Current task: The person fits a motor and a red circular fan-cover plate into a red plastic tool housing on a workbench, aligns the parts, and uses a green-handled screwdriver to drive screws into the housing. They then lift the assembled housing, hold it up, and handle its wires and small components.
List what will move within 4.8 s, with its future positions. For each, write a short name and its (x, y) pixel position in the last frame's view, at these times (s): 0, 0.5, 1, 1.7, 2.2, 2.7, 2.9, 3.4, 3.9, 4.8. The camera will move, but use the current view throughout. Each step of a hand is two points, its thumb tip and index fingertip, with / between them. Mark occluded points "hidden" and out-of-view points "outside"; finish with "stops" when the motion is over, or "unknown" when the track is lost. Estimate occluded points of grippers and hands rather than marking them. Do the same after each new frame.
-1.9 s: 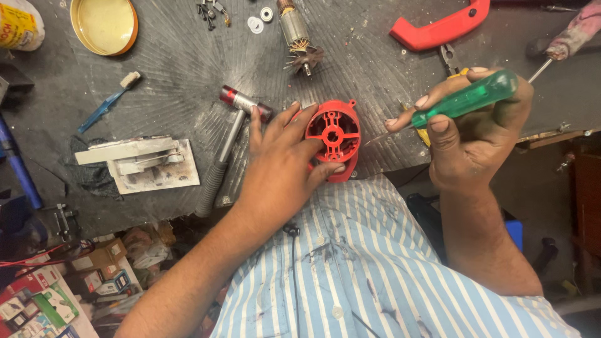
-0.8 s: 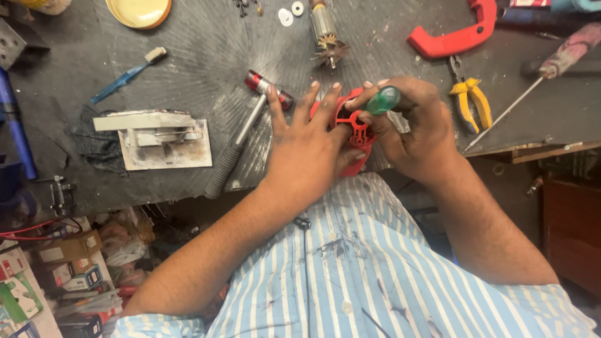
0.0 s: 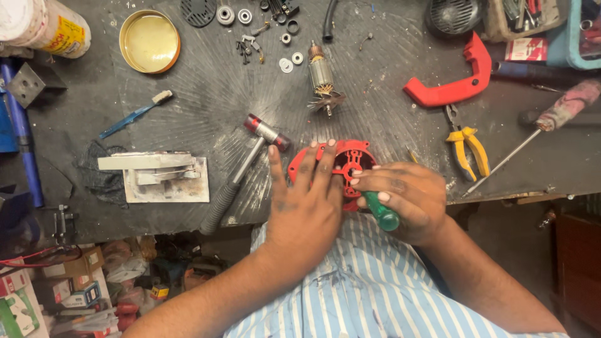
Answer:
green-handled screwdriver: (379, 208) (370, 163) (361, 156) (390, 157) (387, 148) (366, 161) (351, 152) (362, 136) (358, 139) (329, 153)
red plastic tool housing: (342, 174) (339, 171) (338, 172) (343, 172) (343, 175) (343, 176) (344, 178) (345, 179) (345, 179) (344, 188)
left hand: (337, 199)/(332, 175) (331, 204)/(335, 174) (320, 194)/(329, 179) (314, 195)/(335, 176) (316, 182)/(329, 180) (317, 182)/(332, 180) (316, 184)/(334, 178) (342, 204)/(337, 176) (339, 200)/(332, 180) (343, 198)/(340, 172)
right hand: (354, 201)/(380, 189) (356, 169)/(377, 146) (348, 163)/(368, 140) (365, 168)/(396, 141) (362, 162)/(394, 134) (355, 170)/(364, 141) (351, 166)/(351, 129) (351, 154)/(370, 112) (347, 157)/(362, 116) (341, 172)/(326, 131)

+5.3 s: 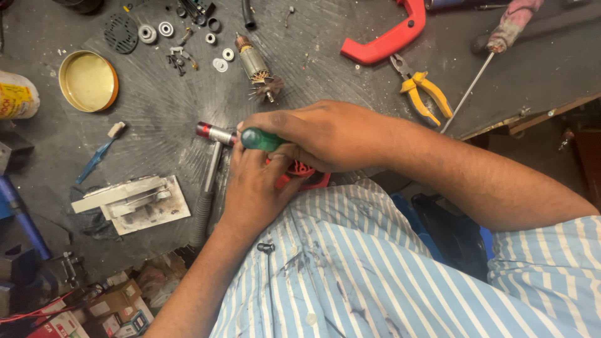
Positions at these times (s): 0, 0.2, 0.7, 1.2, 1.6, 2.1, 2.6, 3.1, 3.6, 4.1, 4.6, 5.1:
green-handled screwdriver: (263, 141) (263, 137) (260, 133) (251, 135) (259, 132) (247, 135) (249, 147) (253, 127) (250, 124) (287, 138) (276, 115) (261, 106)
red plastic tool housing: (300, 170) (301, 170) (298, 174) (296, 177) (297, 179) (296, 178) (280, 183) (296, 175) (289, 178) (295, 177) (301, 166) (301, 179)
left hand: (302, 180)/(291, 151) (299, 182)/(289, 155) (296, 180)/(286, 157) (296, 180)/(285, 164) (296, 180)/(286, 163) (297, 180)/(281, 168) (293, 185)/(284, 168) (297, 180)/(284, 160) (298, 181)/(284, 161) (296, 183)/(290, 155) (302, 184)/(295, 162) (304, 182)/(301, 154)
right hand: (285, 159)/(245, 121) (277, 156)/(246, 116) (270, 154)/(245, 111) (268, 156)/(237, 113) (267, 157)/(241, 107) (270, 158)/(233, 110) (271, 160)/(239, 123) (265, 150)/(238, 102) (261, 149)/(239, 101) (283, 150)/(276, 108) (278, 145)/(260, 89) (263, 134)/(249, 76)

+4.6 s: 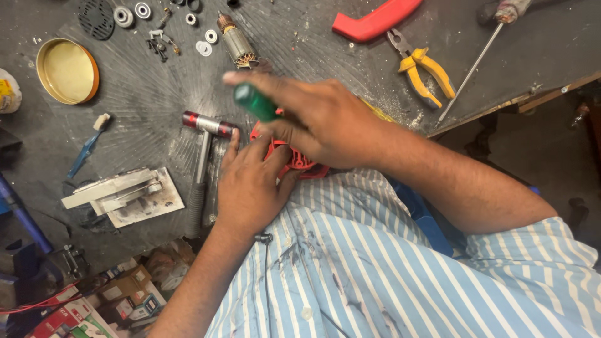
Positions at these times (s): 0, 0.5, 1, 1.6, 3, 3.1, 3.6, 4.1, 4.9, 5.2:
green-handled screwdriver: (257, 104) (241, 95) (257, 100) (430, 138) (387, 145) (388, 139) (408, 166) (408, 149) (365, 120) (389, 138)
red plastic tool housing: (293, 155) (293, 169) (296, 168) (302, 138) stops
left hand: (294, 174)/(286, 151) (297, 172)/(292, 143) (298, 172)/(295, 142) (301, 173)/(289, 153) (312, 170)/(300, 145) stops
right hand: (263, 137)/(237, 76) (246, 125)/(226, 61) (265, 129)/(245, 73) (380, 152)/(386, 126) (422, 125)/(377, 161) (426, 123)/(380, 161) (446, 162)/(391, 180) (450, 137)/(394, 166) (386, 89)/(358, 143) (436, 126)/(380, 161)

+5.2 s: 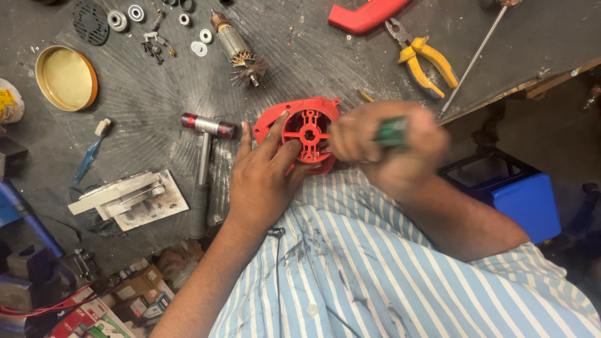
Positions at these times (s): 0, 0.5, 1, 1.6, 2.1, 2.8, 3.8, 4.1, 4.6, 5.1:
green-handled screwdriver: (388, 134) (455, 88) (282, 165) (190, 140) (171, 142) stops
red plastic tool housing: (302, 135) (298, 137) (287, 141) (298, 144) (293, 163) (274, 202) (327, 122) (328, 116) (305, 153) (328, 141)
left hand: (312, 168)/(298, 143) (312, 180)/(295, 149) (280, 180)/(293, 150) (212, 168)/(181, 145) (246, 213)/(246, 192) (244, 220)/(220, 174) (232, 218)/(230, 206) (233, 195)/(232, 176) (267, 178)/(260, 163) (311, 206)/(287, 177)
right hand: (436, 120)/(381, 157) (518, 72)/(435, 111) (295, 232)/(282, 231) (308, 166)/(328, 92) (303, 176)/(320, 126) (279, 234)/(310, 227) (333, 142)/(371, 87) (329, 136)/(375, 65) (335, 143)/(327, 99) (358, 126)/(360, 92)

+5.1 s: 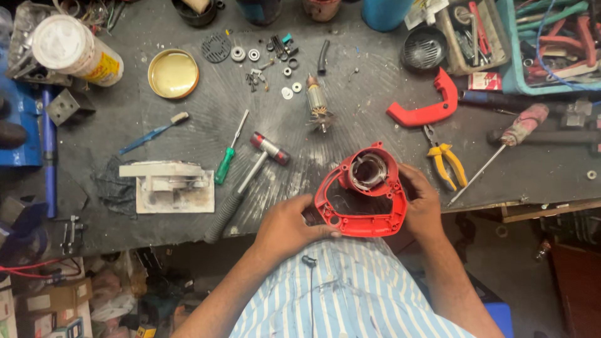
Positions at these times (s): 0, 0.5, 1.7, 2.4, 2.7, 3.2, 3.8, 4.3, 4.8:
red plastic tool housing: (362, 192) (356, 194) (368, 195) (366, 189) (354, 188) (354, 190) (356, 194) (354, 192) (189, 285)
left hand: (339, 238)/(321, 210) (330, 219)/(326, 197) (359, 221)/(359, 204) (384, 231)/(387, 204) (385, 219)/(385, 190) (377, 214)/(381, 198) (334, 195)/(338, 157) (315, 217)/(316, 188) (136, 331)/(134, 285)
right hand: (386, 190)/(395, 166) (384, 199)/(387, 171) (399, 199)/(400, 191) (397, 209)/(399, 198) (395, 214)/(397, 199) (379, 224)/(387, 210) (396, 204)/(403, 191) (388, 189)/(381, 178) (233, 282)/(230, 250)

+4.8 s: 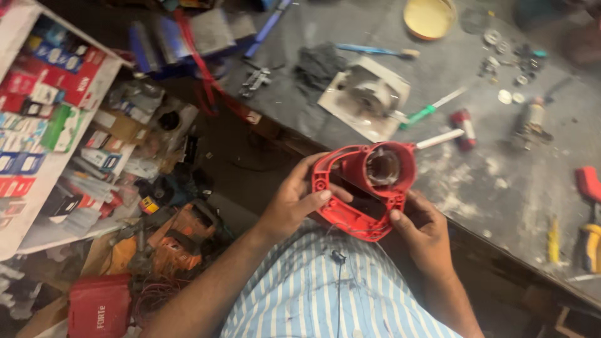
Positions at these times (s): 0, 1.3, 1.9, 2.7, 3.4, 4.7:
red plastic tool housing: (363, 188) (169, 20) (238, 80) (236, 130) (242, 143) (126, 1)
metal bench vise handle: hidden (139, 87) (117, 27) (133, 50) (160, 113) (157, 123)
left hand: (329, 192)/(332, 156) (121, 99)/(145, 80) (124, 70)/(119, 27) (130, 63)/(128, 13) (141, 125)/(148, 119) (145, 127)/(147, 125)
right hand: (389, 212)/(392, 186) (171, 29)/(206, 10) (243, 98)/(241, 80) (235, 156)/(246, 129) (240, 177)/(248, 149) (118, 38)/outside

